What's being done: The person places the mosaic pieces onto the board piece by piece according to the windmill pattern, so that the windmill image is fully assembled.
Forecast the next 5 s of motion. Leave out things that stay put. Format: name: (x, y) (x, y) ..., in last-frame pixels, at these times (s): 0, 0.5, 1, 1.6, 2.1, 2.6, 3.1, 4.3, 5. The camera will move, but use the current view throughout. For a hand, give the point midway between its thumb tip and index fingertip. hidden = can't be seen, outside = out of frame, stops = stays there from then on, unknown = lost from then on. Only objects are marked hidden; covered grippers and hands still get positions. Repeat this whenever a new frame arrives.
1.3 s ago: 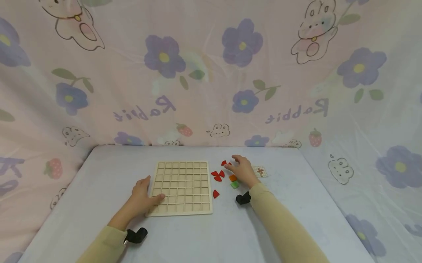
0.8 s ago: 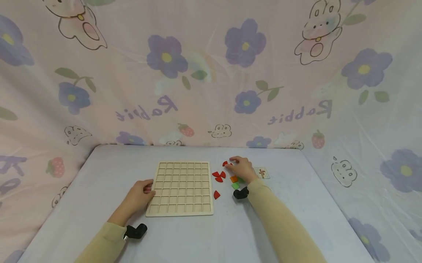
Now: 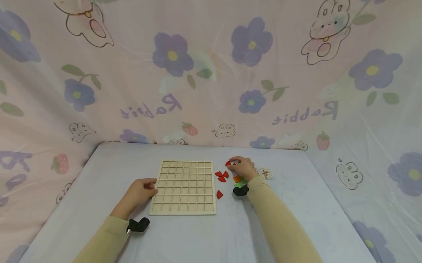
red quarter-circle mosaic piece: (228, 164) (228, 164) (228, 164) (221, 163) (196, 170) (186, 170) stops
right hand: (231, 165) (231, 166) (232, 167) (225, 165) (200, 170) (189, 169) (188, 169) (188, 171) (209, 170)

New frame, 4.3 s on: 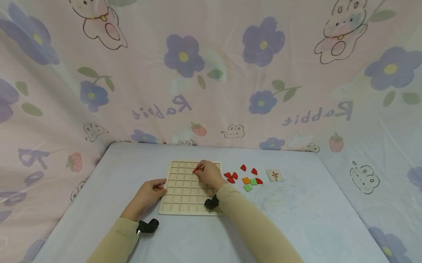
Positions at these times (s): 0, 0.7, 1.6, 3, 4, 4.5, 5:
red quarter-circle mosaic piece: (229, 196) (229, 196) (229, 196) (228, 194) (227, 184) (204, 176) (195, 175)
right hand: (197, 171) (218, 171) (231, 188) (230, 197) (230, 187) (207, 177) (198, 177)

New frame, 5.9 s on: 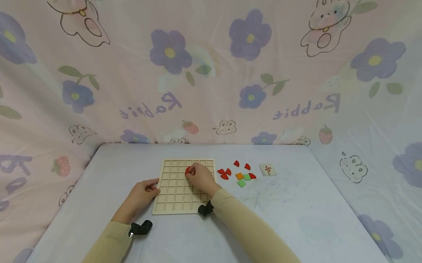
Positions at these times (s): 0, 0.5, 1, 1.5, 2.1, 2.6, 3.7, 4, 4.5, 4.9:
right hand: (189, 175) (190, 175) (190, 175) (204, 172) (223, 171) (225, 174) (228, 171) stops

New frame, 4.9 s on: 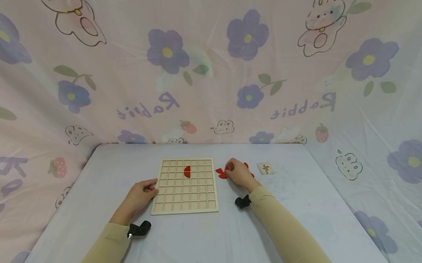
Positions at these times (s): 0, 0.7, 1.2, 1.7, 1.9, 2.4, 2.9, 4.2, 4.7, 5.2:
red quarter-circle mosaic piece: (227, 169) (205, 170) (193, 175) stops
right hand: (228, 170) (207, 169) (193, 174) (193, 174) (193, 174) (194, 175) (194, 176) (205, 167) (198, 174) (197, 177)

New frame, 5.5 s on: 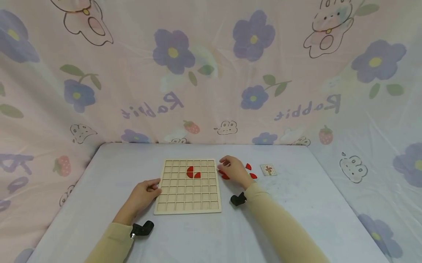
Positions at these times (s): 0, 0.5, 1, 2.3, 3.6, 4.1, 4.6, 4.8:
red quarter-circle mosaic piece: (238, 164) (238, 164) (238, 163) (234, 161) (206, 174) stops
right hand: (220, 166) (242, 163) (239, 164) (236, 163) (207, 174) stops

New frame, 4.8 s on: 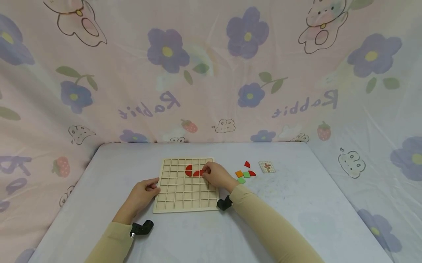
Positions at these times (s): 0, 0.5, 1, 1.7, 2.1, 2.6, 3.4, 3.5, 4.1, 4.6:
red quarter-circle mosaic piece: (220, 169) (220, 169) (220, 169) (220, 169) (220, 169) (220, 169) (219, 170) (219, 170) (211, 170) (186, 178)
right hand: (204, 175) (204, 174) (204, 175) (213, 172) (220, 172) (226, 173) (221, 171) (221, 171) (213, 169) (189, 177)

